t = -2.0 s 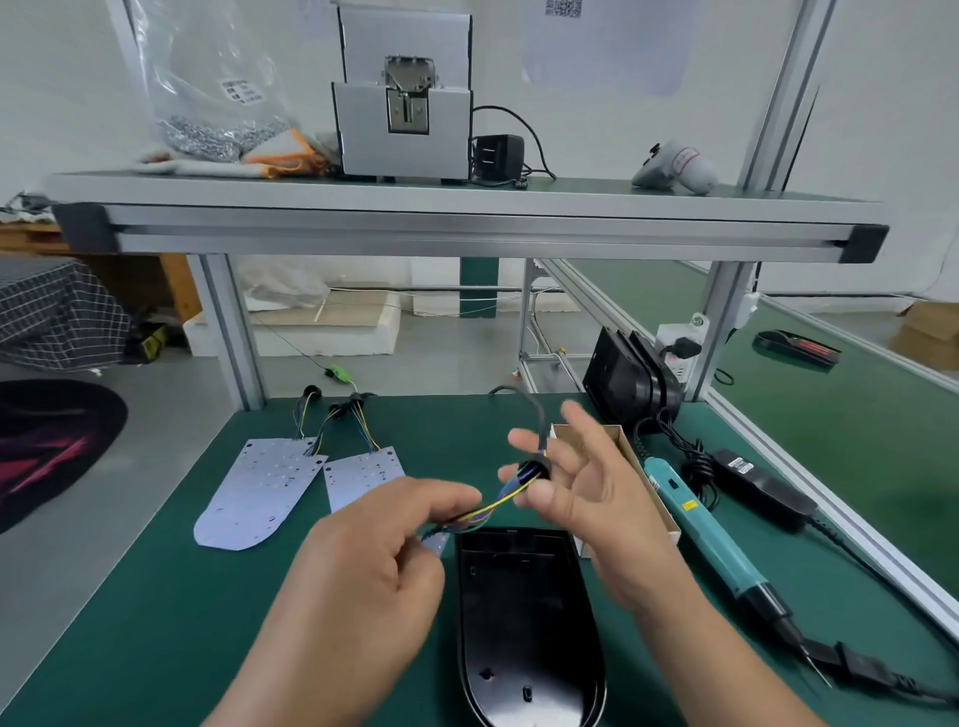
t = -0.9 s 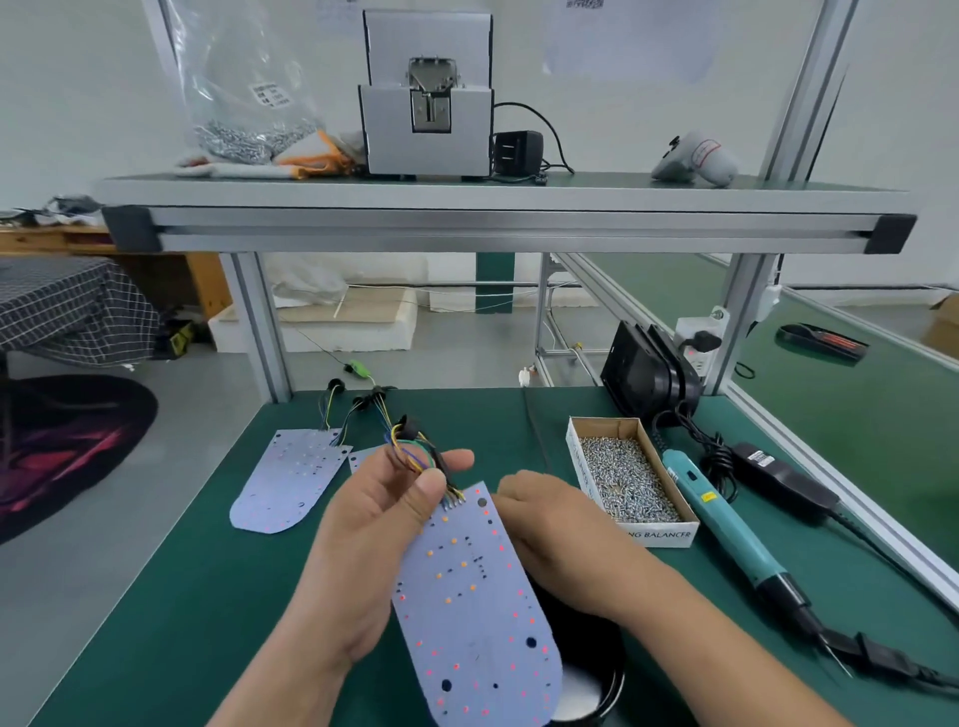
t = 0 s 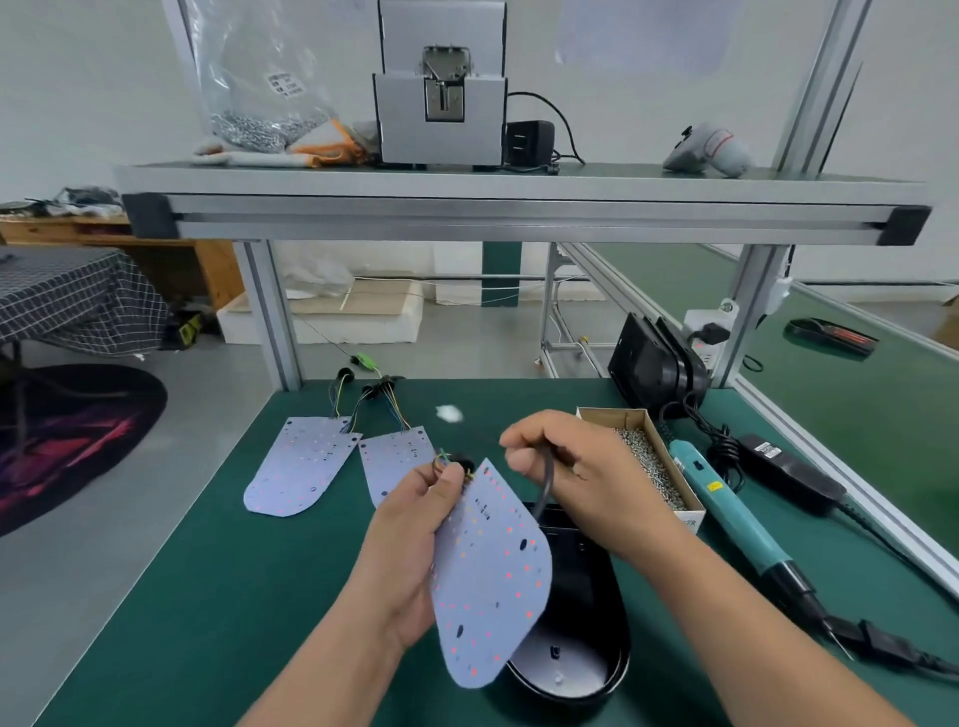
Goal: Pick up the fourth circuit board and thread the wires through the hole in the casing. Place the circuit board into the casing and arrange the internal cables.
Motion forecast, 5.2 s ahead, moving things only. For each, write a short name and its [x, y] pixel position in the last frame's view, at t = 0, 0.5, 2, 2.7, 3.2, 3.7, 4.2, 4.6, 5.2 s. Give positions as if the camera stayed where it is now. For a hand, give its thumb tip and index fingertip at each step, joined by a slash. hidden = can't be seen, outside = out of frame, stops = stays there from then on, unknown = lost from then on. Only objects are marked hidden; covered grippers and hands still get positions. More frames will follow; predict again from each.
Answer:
white LED circuit board with cable: [490, 573] [461, 582] [466, 544] [490, 565] [529, 583] [531, 594] [518, 609] [505, 621] [483, 614]
black plastic casing: [566, 606] [566, 606] [566, 606] [566, 606] [560, 569] [552, 535] [542, 533] [538, 528] [516, 518]
left hand: [462, 467]/[467, 485] [466, 467]/[481, 472] [415, 462]/[424, 483] [457, 476]/[480, 482] [470, 468]/[471, 481] [474, 471]/[477, 474] [487, 475]/[465, 488] [486, 488]/[463, 496] [472, 484]/[451, 478]
right hand: [513, 453]/[504, 449] [522, 546]/[510, 522] [609, 407]/[610, 433] [554, 505]/[544, 501] [538, 497]/[533, 468] [550, 490]/[561, 478] [560, 487]/[524, 459] [587, 396]/[529, 448] [580, 427]/[552, 430]

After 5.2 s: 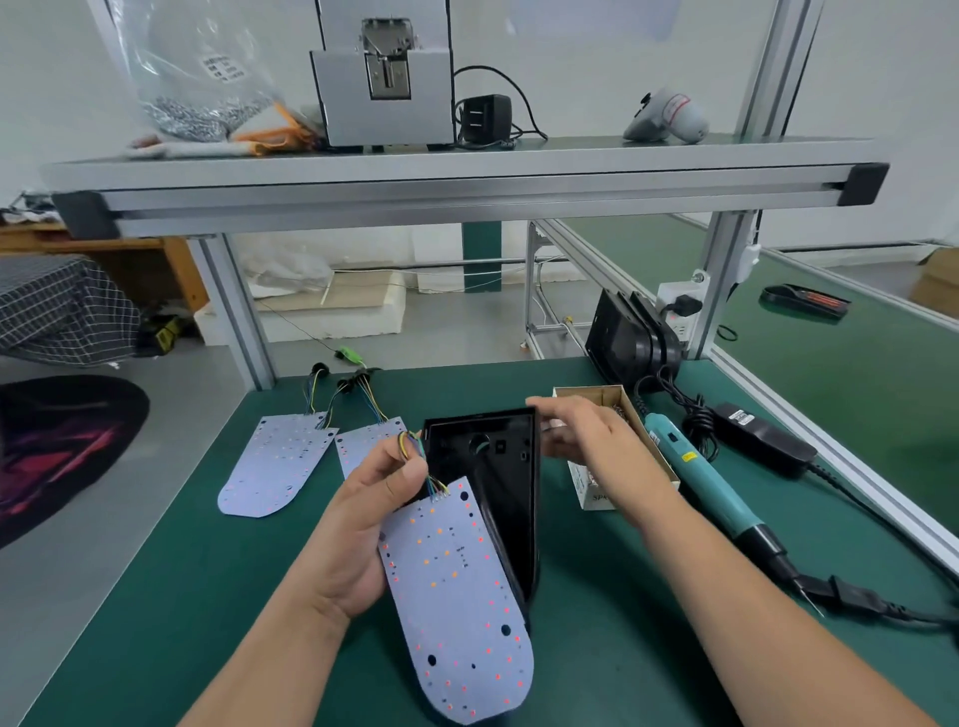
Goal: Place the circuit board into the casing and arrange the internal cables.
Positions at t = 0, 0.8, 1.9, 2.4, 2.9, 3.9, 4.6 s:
white LED circuit board with cable: [456, 600] [457, 560] [476, 562] [485, 577] [482, 571] [462, 576] [363, 542]
black plastic casing: [487, 502] [503, 478] [492, 450] [444, 442] [494, 448] [507, 480] [516, 490]
left hand: [437, 472]/[420, 466] [425, 450]/[411, 455] [449, 466]/[435, 469] [514, 500]/[429, 444] [488, 482]/[436, 469] [521, 521]/[434, 391] [537, 540]/[455, 401]
right hand: [550, 406]/[525, 411] [570, 410]/[569, 434] [584, 394]/[568, 403] [540, 400]/[531, 414] [582, 387]/[556, 396] [580, 382]/[560, 397] [728, 309]/[733, 312]

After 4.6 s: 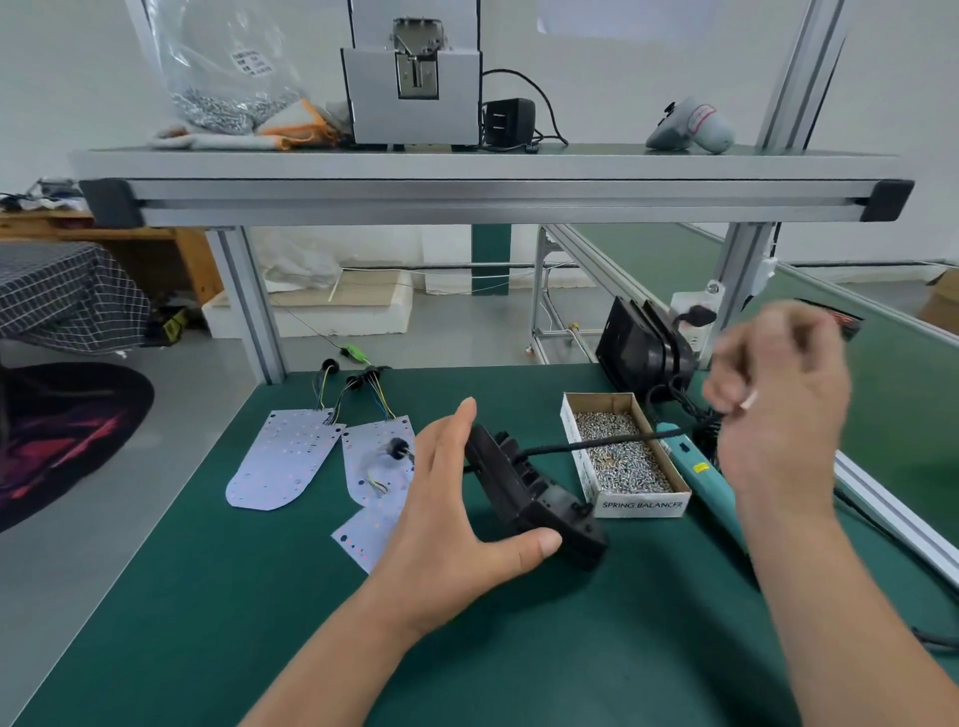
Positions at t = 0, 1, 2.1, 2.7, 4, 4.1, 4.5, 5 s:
white LED circuit board with cable: [382, 540] [444, 668] [457, 593] [484, 545] [494, 577] [496, 579] [502, 579] [520, 585]
black plastic casing: [532, 495] [529, 496] [537, 456] [518, 453] [498, 492] [495, 491] [489, 483] [486, 480]
left hand: [550, 545]/[472, 403] [551, 540]/[466, 404] [481, 473]/[419, 411] [468, 482]/[468, 476] [486, 502]/[486, 475] [486, 498]/[486, 465] [486, 481]/[489, 445] [460, 456]/[489, 438]
right hand: [752, 321]/[757, 324] [713, 343]/[687, 370] [563, 440]/[552, 423] [549, 438]/[542, 448] [546, 420]/[552, 404] [498, 442]/[515, 416] [488, 434]/[497, 424] [500, 419]/[501, 394]

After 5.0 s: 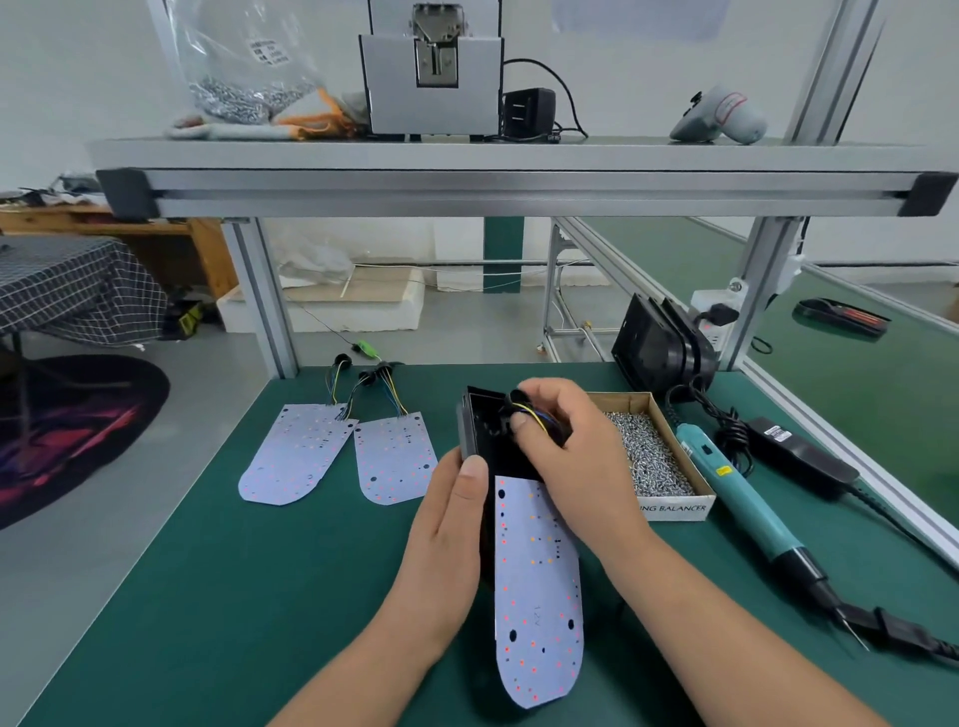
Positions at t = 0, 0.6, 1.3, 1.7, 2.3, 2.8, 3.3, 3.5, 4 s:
white LED circuit board with cable: [536, 589] [538, 590] [537, 588] [543, 586] [543, 588] [570, 587] [555, 595] [553, 543] [536, 525]
black plastic casing: [502, 480] [510, 485] [508, 481] [511, 481] [511, 488] [525, 517] [524, 517] [524, 511] [533, 523]
left hand: [475, 454]/[506, 436] [492, 468]/[515, 482] [492, 471]/[502, 488] [497, 466]/[508, 488] [487, 470]/[519, 477] [544, 505]/[527, 480] [514, 510]/[513, 478] [528, 496]/[518, 473] [512, 507]/[510, 487]
right hand: [516, 417]/[518, 392] [505, 438]/[493, 432] [519, 435]/[497, 422] [507, 435]/[495, 434] [536, 444]/[532, 431] [526, 442]/[536, 438] [555, 490]/[547, 470] [576, 450]/[581, 443] [571, 445]/[578, 446]

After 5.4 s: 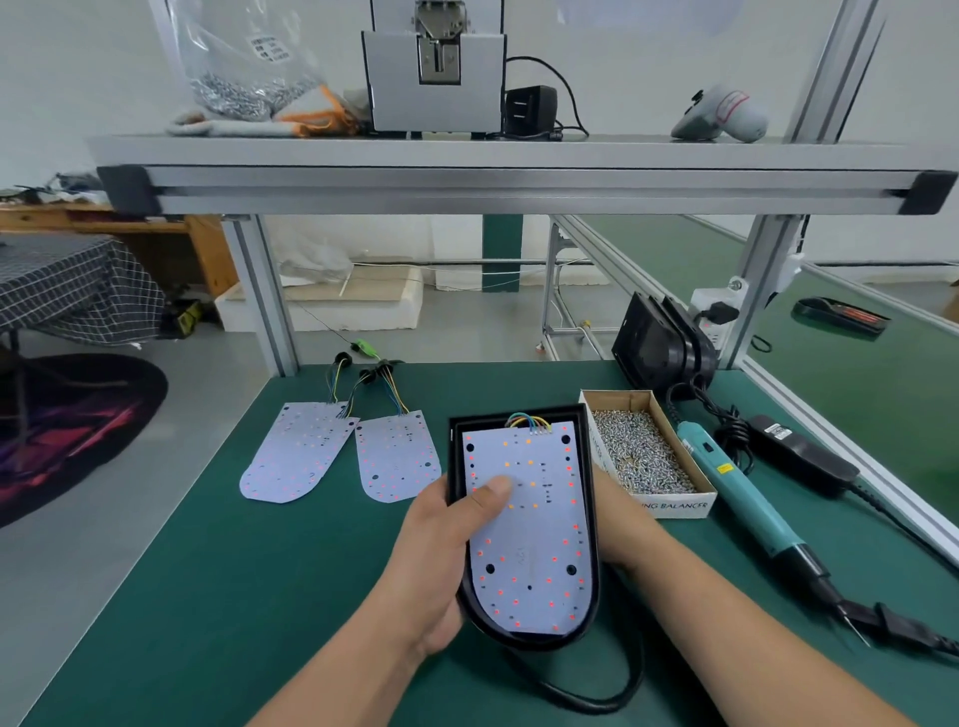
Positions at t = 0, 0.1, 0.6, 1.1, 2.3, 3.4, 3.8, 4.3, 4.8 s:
white LED circuit board with cable: [526, 528] [533, 536] [523, 535] [506, 514] [456, 483] [465, 506] [478, 519] stops
black plastic casing: [524, 528] [531, 536] [524, 537] [504, 517] [453, 477] [463, 503] [477, 519] stops
left hand: [508, 486]/[523, 476] [514, 490]/[523, 476] [504, 482]/[505, 471] [490, 467]/[485, 452] [433, 445]/[453, 447] [458, 458]/[484, 450] [466, 464]/[484, 452] unknown
right hand: [529, 494]/[504, 496] [529, 485]/[522, 487] [530, 474]/[534, 484] [529, 448]/[524, 429] [487, 582]/[512, 536] [513, 463]/[487, 432] [494, 483]/[484, 461] unknown

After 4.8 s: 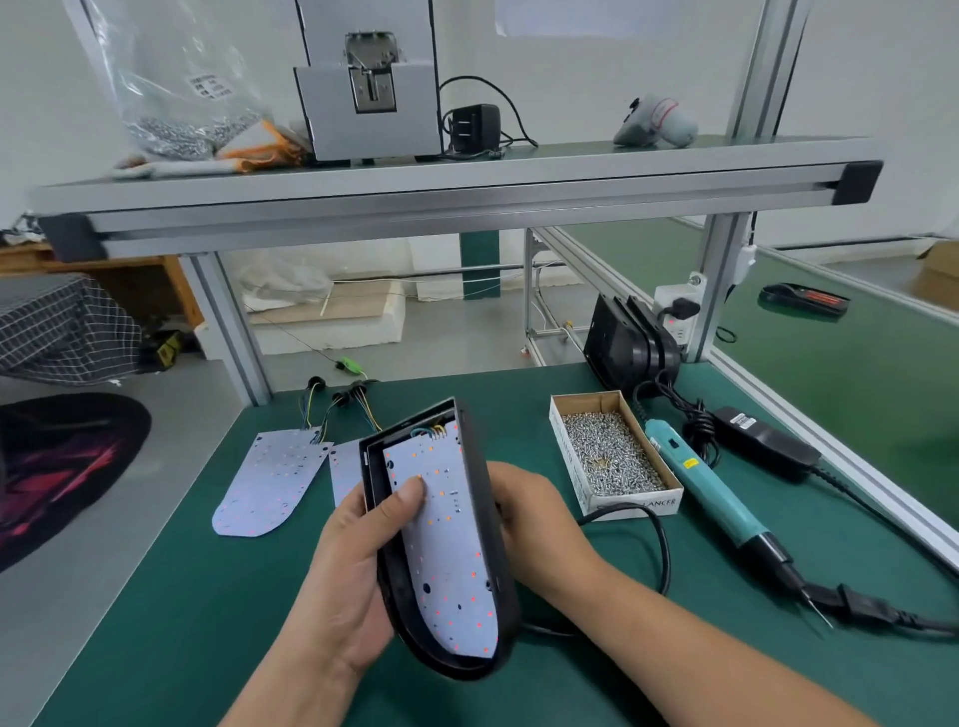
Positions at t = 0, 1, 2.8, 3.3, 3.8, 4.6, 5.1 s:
black plastic casing: [441, 540] [435, 544] hidden hidden [419, 568] [434, 571] [440, 564]
right hand: [470, 498]/[465, 508] [473, 478]/[472, 497] [467, 486]/[461, 455] [462, 487]/[458, 470] [458, 486]/[448, 472] [461, 480]/[452, 458] [457, 470]/[446, 452]

